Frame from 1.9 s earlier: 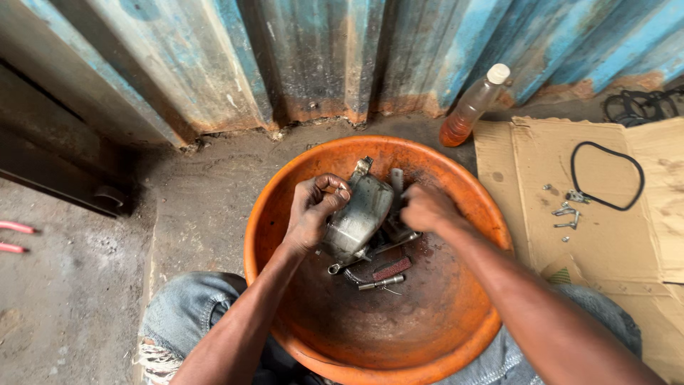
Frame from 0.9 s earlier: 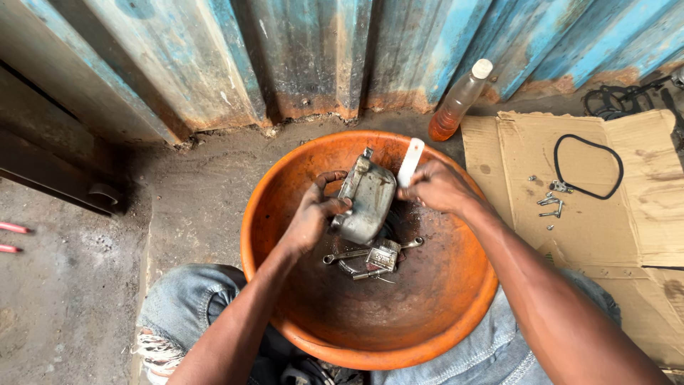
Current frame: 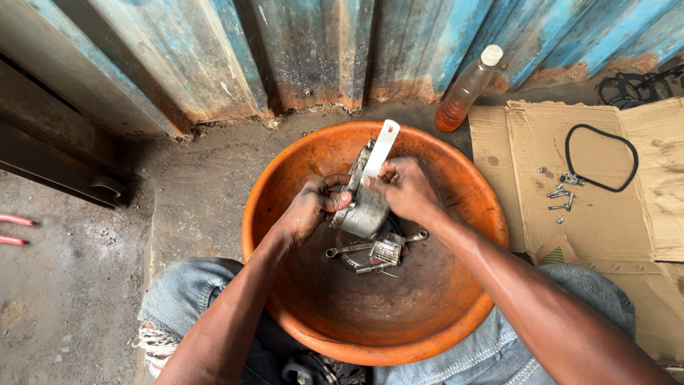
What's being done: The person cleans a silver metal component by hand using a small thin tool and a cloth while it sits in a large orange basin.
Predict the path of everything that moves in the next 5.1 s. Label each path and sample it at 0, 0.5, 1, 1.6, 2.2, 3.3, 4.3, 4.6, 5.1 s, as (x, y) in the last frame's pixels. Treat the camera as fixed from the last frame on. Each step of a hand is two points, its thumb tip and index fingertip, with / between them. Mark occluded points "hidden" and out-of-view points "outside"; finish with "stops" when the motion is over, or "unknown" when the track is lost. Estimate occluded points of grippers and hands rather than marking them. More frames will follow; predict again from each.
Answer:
silver metal engine cover: (363, 201) (361, 201) (361, 197) (363, 204) (364, 234) (370, 235) stops
thin flat metal blade: (379, 152) (374, 165) (379, 169) (406, 146) (399, 147) (368, 163) stops
left hand: (351, 196)/(358, 185) (350, 191)/(356, 183) (347, 187)/(356, 182) (355, 153)/(358, 155) (365, 167)/(372, 175) (360, 176)/(369, 184) (358, 167)/(369, 178) (361, 175)/(370, 180) (358, 170)/(367, 181)
right hand: (369, 184)/(372, 186) (362, 200)/(361, 197) (360, 202)/(363, 200) (382, 176)/(384, 168) (381, 168)/(379, 163) (379, 178)/(379, 176) (364, 178)/(359, 173) stops

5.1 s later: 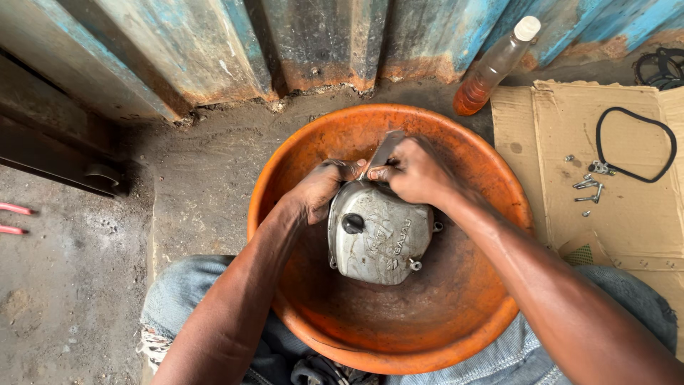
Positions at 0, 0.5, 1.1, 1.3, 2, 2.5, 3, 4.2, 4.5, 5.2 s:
silver metal engine cover: (381, 233) (378, 233) (380, 234) (379, 234) (379, 233) (382, 235) (367, 243) (365, 232) (371, 242) (368, 234)
thin flat metal blade: (382, 153) (382, 154) (373, 159) (379, 154) (374, 158) (367, 163) (402, 136) (397, 149) (395, 162) (401, 147)
left hand: (364, 162)/(374, 175) (364, 162)/(374, 173) (363, 173)/(376, 175) (365, 166)/(375, 176) (362, 170)/(374, 175) (363, 174)/(373, 177) (383, 180)/(382, 190) (338, 199)/(367, 182) (366, 189)/(390, 183) (371, 167)/(373, 188)
right hand: (374, 172)/(371, 166) (375, 172)/(371, 167) (380, 173)/(367, 171) (375, 171)/(366, 167) (385, 170)/(374, 172) (398, 173)/(380, 166) (390, 167)/(389, 166) (398, 175)/(400, 161) (424, 187)/(406, 179) (409, 181)/(410, 174)

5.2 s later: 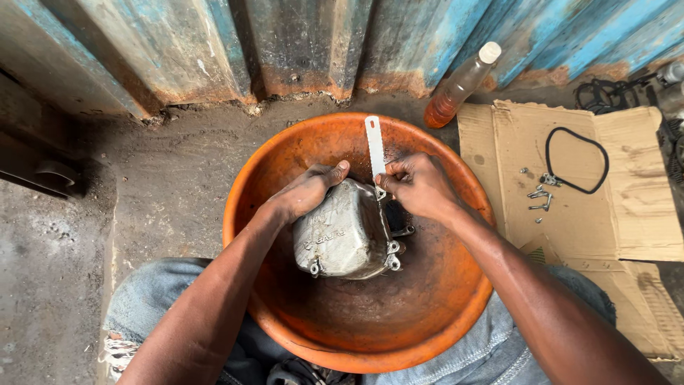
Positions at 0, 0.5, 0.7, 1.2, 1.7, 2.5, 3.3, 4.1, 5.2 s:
silver metal engine cover: (342, 230) (342, 228) (344, 228) (345, 229) (360, 250) (345, 227) stops
thin flat metal blade: (375, 149) (369, 154) (366, 157) (363, 162) (367, 168) (369, 149) (371, 156) (368, 153) (366, 161)
left hand: (347, 166)/(348, 187) (346, 169)/(346, 192) (344, 166)/(345, 179) (343, 169)/(344, 178) (344, 178)/(346, 192) (347, 167)/(342, 173) (346, 165)/(342, 168) (348, 166)/(347, 172) (346, 168)/(345, 174)
right hand: (382, 180)/(382, 174) (379, 182)/(377, 178) (381, 186)/(388, 181) (379, 190)/(381, 181) (385, 197)/(378, 192) (381, 179)/(379, 169) (377, 182)/(382, 180) stops

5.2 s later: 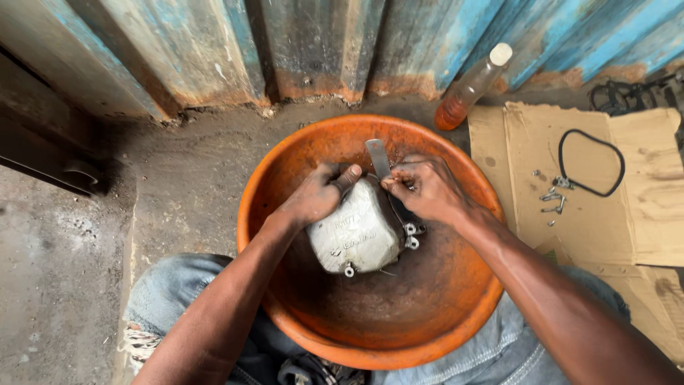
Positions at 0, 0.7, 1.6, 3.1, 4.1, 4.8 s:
silver metal engine cover: (355, 226) (340, 209) (331, 207) (338, 209) (345, 226) (346, 229)
thin flat metal blade: (378, 160) hidden (392, 206) (392, 206) (392, 206) hidden
left hand: (359, 167)/(357, 173) (334, 162)/(344, 155) (333, 150)/(340, 140) (349, 152)/(348, 161) (345, 162)/(357, 176) (345, 166)/(357, 175)
right hand: (390, 186)/(392, 179) (402, 198)/(393, 196) (396, 186)/(407, 162) (391, 179)/(394, 175) (406, 191)/(398, 166) (413, 214)/(394, 188)

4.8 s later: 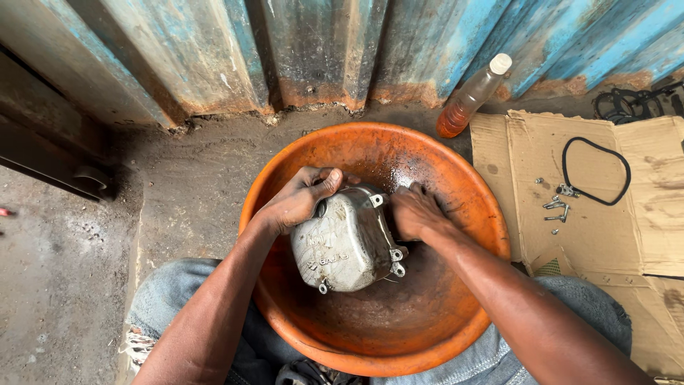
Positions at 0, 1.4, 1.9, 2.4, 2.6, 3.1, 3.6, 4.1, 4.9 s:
silver metal engine cover: (344, 240) (369, 239) (371, 240) stops
thin flat metal blade: hidden (394, 153) (387, 161) (382, 169) (379, 172) (388, 168) (388, 171) (391, 176) (393, 177)
left hand: (342, 178)/(355, 186) (363, 246)/(367, 183) (373, 237)/(360, 179) (372, 232)/(363, 188) (373, 232)/(367, 193) (373, 233)/(370, 194) (374, 231)/(373, 194) (376, 233)/(373, 190) (373, 231)/(374, 201)
right hand: (413, 224)/(393, 198) (381, 177)/(378, 164) (376, 179)/(373, 170) (373, 185)/(371, 178) (372, 187)/(373, 180) (376, 189)/(379, 184) (378, 185)/(377, 182) (381, 192)/(379, 185) (385, 190)/(385, 184)

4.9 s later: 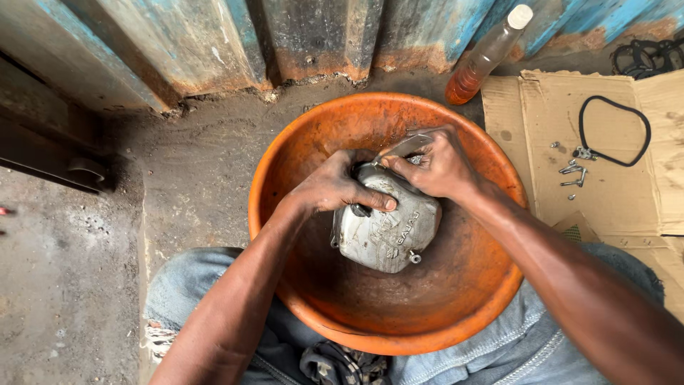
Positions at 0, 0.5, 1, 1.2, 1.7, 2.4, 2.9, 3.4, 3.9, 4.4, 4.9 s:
thin flat metal blade: (403, 149) (408, 145) (397, 142) (394, 144) (401, 145) (390, 152) (402, 141) (389, 142) (387, 120) (379, 136) (394, 133)
left hand: (386, 206)/(384, 174) (387, 206)/(383, 169) (387, 207)/(382, 165) (387, 206)/(380, 162) (386, 209)/(377, 158) (383, 207)/(376, 158) (386, 207)/(384, 161) (392, 208)/(393, 167) (389, 203)/(396, 159) (396, 201)/(401, 159) (401, 202)/(397, 156)
right hand: (395, 163)/(395, 156) (395, 164)/(397, 155) (390, 162)/(388, 155) (387, 163)/(386, 156) (393, 165)/(393, 157) (393, 166)/(386, 161) (386, 160)/(384, 153) (413, 162)/(399, 155) (398, 149)/(399, 143) (412, 156)/(405, 143) (408, 156)/(412, 145)

